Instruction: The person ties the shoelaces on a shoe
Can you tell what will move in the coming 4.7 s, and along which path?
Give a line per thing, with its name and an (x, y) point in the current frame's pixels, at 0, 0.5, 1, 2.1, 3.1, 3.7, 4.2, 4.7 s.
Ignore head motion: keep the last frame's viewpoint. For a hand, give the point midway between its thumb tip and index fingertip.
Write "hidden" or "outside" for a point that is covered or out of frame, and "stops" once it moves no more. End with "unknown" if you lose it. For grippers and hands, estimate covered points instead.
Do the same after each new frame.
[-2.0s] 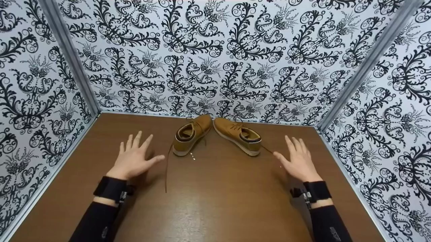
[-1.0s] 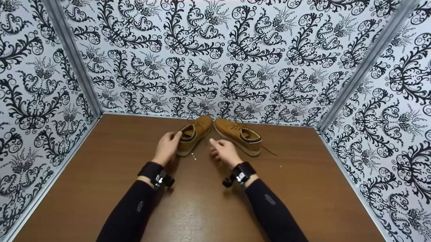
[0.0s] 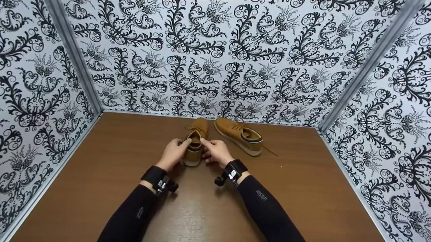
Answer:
tan leather shoe: (195, 141) (197, 146) (199, 154) (209, 172) (213, 185) stops
brown shoelace: (196, 130) (197, 134) (199, 141) (208, 158) (213, 170) stops
left hand: (188, 143) (190, 149) (194, 158) (201, 177) (208, 191) (205, 185) stops
right hand: (202, 145) (203, 149) (207, 159) (218, 178) (226, 193) (225, 180) (219, 176) (221, 176)

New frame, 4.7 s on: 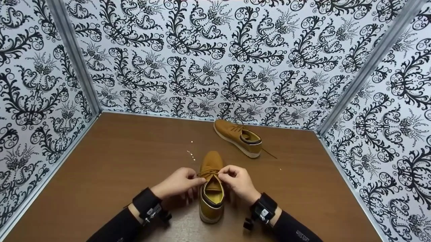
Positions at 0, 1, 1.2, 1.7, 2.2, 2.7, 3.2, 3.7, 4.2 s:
left hand: (202, 186) (202, 186) (202, 186) (202, 186) (202, 187) (202, 187) (201, 183) (204, 175) (203, 165)
right hand: (220, 177) (222, 178) (220, 177) (221, 176) (225, 173) (242, 158) (237, 160) (224, 176) (224, 178)

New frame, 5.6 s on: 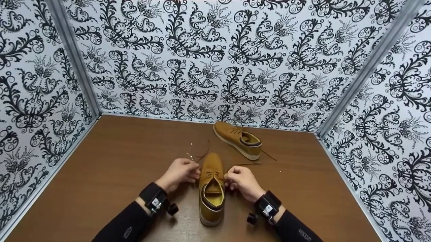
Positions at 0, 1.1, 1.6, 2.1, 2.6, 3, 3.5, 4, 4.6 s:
left hand: (201, 168) (196, 130) (203, 127) (197, 124) (196, 122) (201, 125) (209, 128) (208, 129) (215, 132)
right hand: (226, 179) (242, 137) (245, 132) (247, 131) (249, 130) (250, 128) (245, 132) stops

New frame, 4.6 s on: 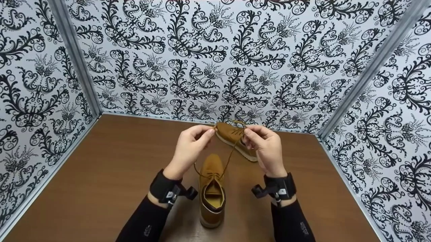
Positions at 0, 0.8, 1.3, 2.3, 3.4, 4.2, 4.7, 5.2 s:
brown shoelace: (213, 174) (224, 154) (223, 154) (221, 151) (223, 144) (222, 144) (221, 149) (220, 150)
left hand: (216, 133) (227, 142) (231, 145) (224, 140) (223, 138) (218, 138) stops
right hand: (247, 132) (241, 135) (239, 136) (229, 142) (253, 131) (241, 138) (230, 145) (229, 149)

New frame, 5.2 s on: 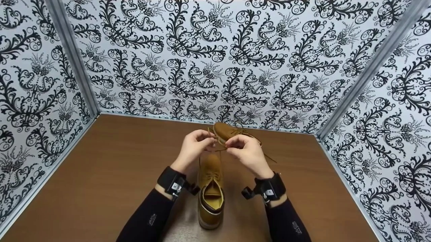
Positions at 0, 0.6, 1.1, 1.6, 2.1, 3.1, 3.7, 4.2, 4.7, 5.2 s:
brown shoelace: (219, 151) (219, 152) (218, 154) (218, 154) (217, 155) (214, 147) (214, 150) (214, 160) (214, 177) (213, 178)
left hand: (215, 140) (214, 140) (214, 140) (214, 141) (214, 141) (202, 142) (198, 146) (190, 151) (178, 157) (177, 165)
right hand: (228, 149) (229, 150) (223, 156) (225, 155) (219, 163) (247, 147) (257, 139) (259, 142) (254, 156) (260, 160)

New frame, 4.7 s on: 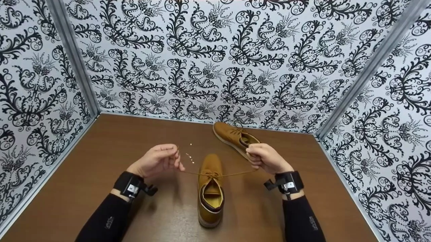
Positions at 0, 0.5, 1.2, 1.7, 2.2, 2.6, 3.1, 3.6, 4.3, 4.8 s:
left hand: (178, 157) (177, 164) (179, 170) (188, 165) (186, 165) (187, 165) (190, 160) (202, 154) (193, 183) (189, 180)
right hand: (254, 155) (260, 159) (259, 161) (254, 165) (256, 162) (229, 180) (228, 186) stops

